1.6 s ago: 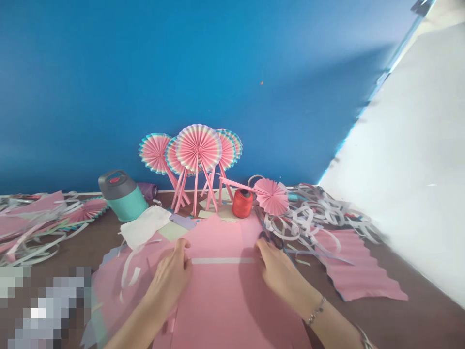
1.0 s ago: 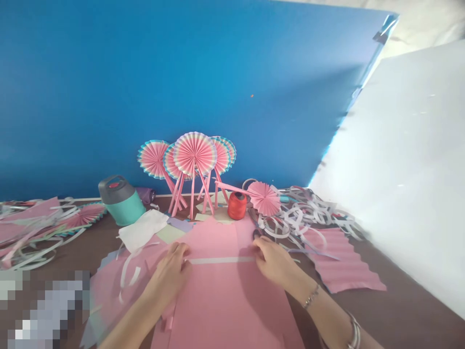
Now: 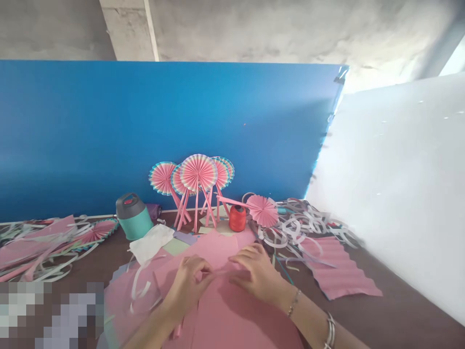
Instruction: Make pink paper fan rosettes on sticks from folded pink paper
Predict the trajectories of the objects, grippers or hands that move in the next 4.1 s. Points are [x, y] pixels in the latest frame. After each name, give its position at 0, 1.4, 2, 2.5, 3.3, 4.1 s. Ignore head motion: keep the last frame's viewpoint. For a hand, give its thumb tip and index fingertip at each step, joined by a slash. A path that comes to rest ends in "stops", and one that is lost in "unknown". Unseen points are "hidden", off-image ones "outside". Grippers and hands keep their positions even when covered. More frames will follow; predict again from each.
pink paper sheet: [224, 310] [224, 294] [226, 290] [226, 290] [227, 300] [226, 308]
left hand: [213, 273]/[211, 280] [195, 254]/[194, 259] [196, 254]/[193, 261] [196, 254]/[195, 260] [195, 259]/[193, 265] [196, 271]/[202, 272]
right hand: [232, 277]/[230, 265] [252, 249]/[251, 251] [256, 246]/[256, 250] [257, 247]/[255, 249] [257, 256]/[253, 260] [245, 256]/[245, 259]

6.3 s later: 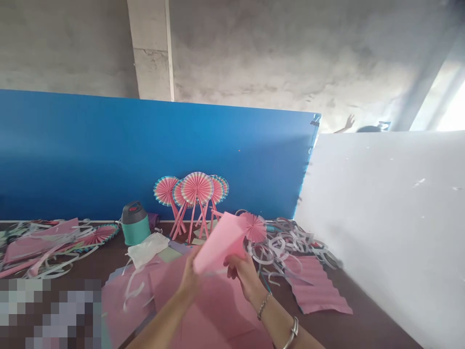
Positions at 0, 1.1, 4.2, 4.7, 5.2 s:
pink paper sheet: [220, 244] [210, 252] [192, 242] stops
dark-handled scissors: hidden [249, 261] [233, 272] stops
left hand: [214, 255]/[212, 241] [193, 249]/[193, 249] [174, 242]/[174, 239] [175, 241]/[174, 239] unknown

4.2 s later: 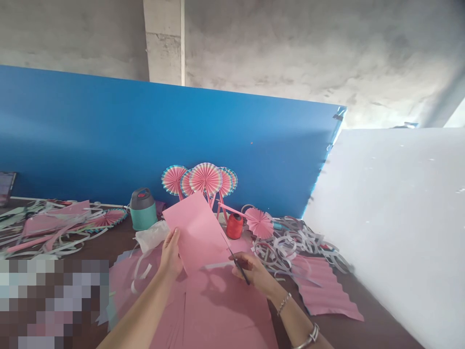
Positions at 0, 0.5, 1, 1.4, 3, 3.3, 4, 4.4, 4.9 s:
pink paper sheet: [198, 233] [198, 233] [198, 233] [198, 233] [197, 234] [197, 234] [203, 237] stops

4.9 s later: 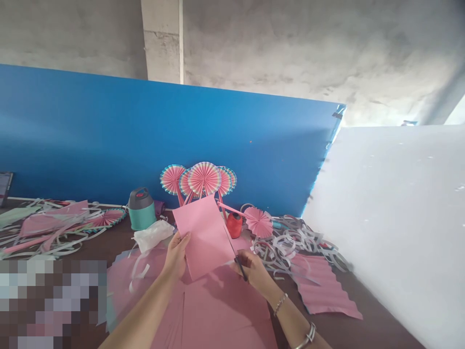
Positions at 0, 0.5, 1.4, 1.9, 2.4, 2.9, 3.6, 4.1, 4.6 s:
pink paper sheet: [204, 238] [204, 237] [204, 239] [210, 242] [211, 243] [211, 243] [212, 244] [211, 244] [217, 248]
left hand: [193, 234]/[192, 226] [192, 233]/[192, 226] [193, 234]/[193, 229] [198, 236]/[200, 232] [199, 237]/[201, 233] [199, 237]/[201, 232] [200, 237]/[201, 234] [199, 237]/[201, 233] [204, 239]/[206, 231]
right hand: [228, 265]/[236, 265] [228, 266]/[237, 265] [228, 266]/[235, 265] [235, 267]/[234, 262] [236, 264]/[235, 260] [237, 263]/[234, 258] [238, 265]/[232, 259] [236, 260]/[232, 254] [233, 259]/[234, 256]

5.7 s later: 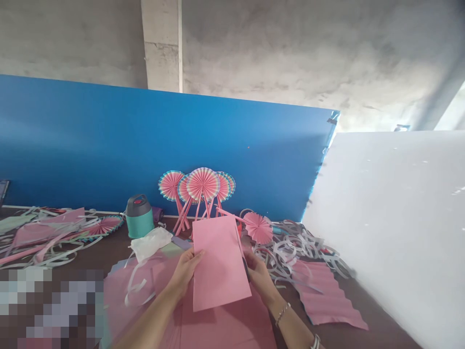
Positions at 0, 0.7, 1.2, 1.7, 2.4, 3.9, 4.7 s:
pink paper sheet: [219, 263] [218, 263] [218, 263] [219, 263] [218, 264] [223, 274] [223, 274]
left hand: [207, 252]/[211, 250] [208, 251]/[209, 251] [208, 252]/[209, 253] [207, 252]/[208, 255] [207, 252]/[209, 254] [214, 259]/[219, 263] [213, 260]/[215, 268]

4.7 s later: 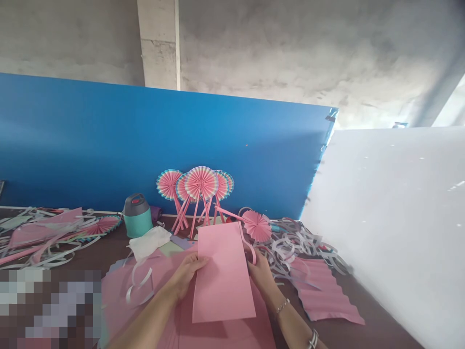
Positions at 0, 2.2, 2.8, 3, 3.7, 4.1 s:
pink paper sheet: [222, 272] hidden [190, 238] stops
right hand: [240, 258]/[236, 246] [236, 260]/[236, 248] [231, 271]/[229, 265] stops

